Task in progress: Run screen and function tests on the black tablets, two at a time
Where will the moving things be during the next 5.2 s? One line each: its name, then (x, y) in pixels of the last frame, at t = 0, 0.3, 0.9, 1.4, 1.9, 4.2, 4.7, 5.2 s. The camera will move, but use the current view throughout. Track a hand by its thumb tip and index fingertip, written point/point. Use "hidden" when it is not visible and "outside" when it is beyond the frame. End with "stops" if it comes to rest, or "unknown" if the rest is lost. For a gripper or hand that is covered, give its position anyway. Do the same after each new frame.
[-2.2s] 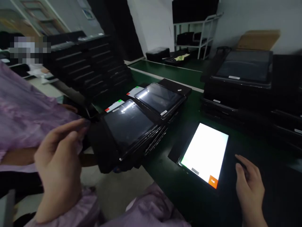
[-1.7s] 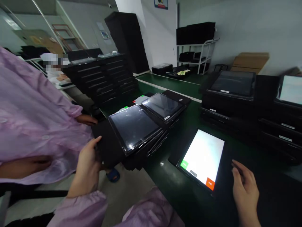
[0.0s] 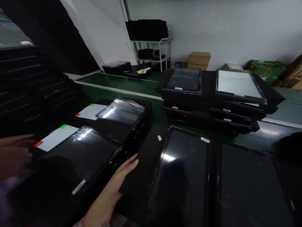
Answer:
black foam tray: (213, 186) (203, 171) stops
black tablet: (182, 180) (179, 164) stops
black tablet: (250, 192) (228, 175) stops
left hand: (138, 159)/(137, 156) (148, 150)/(146, 141) (199, 141)/(195, 135) (193, 136)/(190, 125) (161, 153)/(158, 140) unknown

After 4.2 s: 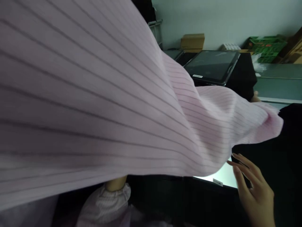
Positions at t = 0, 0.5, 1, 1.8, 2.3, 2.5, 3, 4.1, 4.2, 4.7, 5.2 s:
right hand: (232, 169)/(226, 163) (235, 178)/(226, 171) (231, 181)/(223, 172) (235, 182)/(227, 176) (229, 176)/(220, 173) (221, 177)/(211, 173) (220, 176)/(212, 175) (211, 173)/(207, 175) (210, 174)/(206, 175) (218, 175)/(211, 175) (219, 178)/(213, 179)

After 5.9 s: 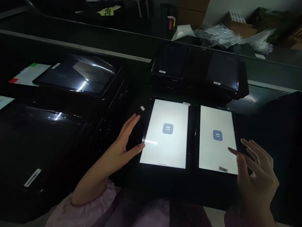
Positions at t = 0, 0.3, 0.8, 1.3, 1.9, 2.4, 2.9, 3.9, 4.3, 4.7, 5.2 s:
left hand: (146, 140)/(139, 114) (149, 120)/(146, 105) (149, 115)/(149, 105) (149, 116)/(149, 105) (148, 116)/(150, 107) (146, 116)/(149, 108) (144, 119)/(147, 111) (149, 125)/(147, 110) (152, 129)/(150, 111) (147, 126)/(147, 110) (146, 126)/(147, 111)
right hand: (234, 154)/(227, 151) (233, 139)/(226, 135) (234, 135)/(227, 132) (225, 142)/(217, 140) (235, 137)/(229, 134) (234, 136)/(227, 133) (200, 135)/(194, 130) (179, 133)/(174, 128) (177, 132)/(171, 128) (178, 130)/(174, 125) (183, 130)/(179, 126)

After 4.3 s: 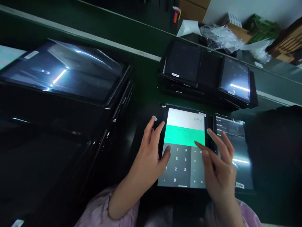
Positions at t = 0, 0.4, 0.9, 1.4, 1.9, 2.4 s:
left hand: (168, 145)/(164, 122) (165, 142)/(161, 121) (163, 142)/(161, 122) (163, 130)/(161, 115) (165, 122)/(162, 109) (164, 118)/(162, 108)
right hand: (201, 152)/(192, 144) (200, 147)/(193, 139) (207, 148)/(198, 141) (238, 143)/(227, 134) (260, 159)/(247, 147) (256, 161)/(245, 151)

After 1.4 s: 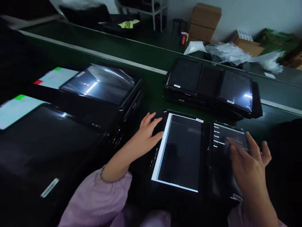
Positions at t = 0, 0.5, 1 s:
left hand: (161, 131)/(162, 119) (164, 125)/(164, 114) (163, 122)/(163, 113)
right hand: (231, 148)/(225, 141) (255, 167)/(244, 155) (250, 169)/(240, 158)

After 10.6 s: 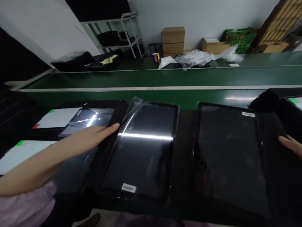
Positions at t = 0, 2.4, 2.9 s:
black tablet: (229, 161) (208, 148) (208, 148)
left hand: (120, 122)/(115, 137) (126, 141)/(118, 131) (128, 137)/(124, 125)

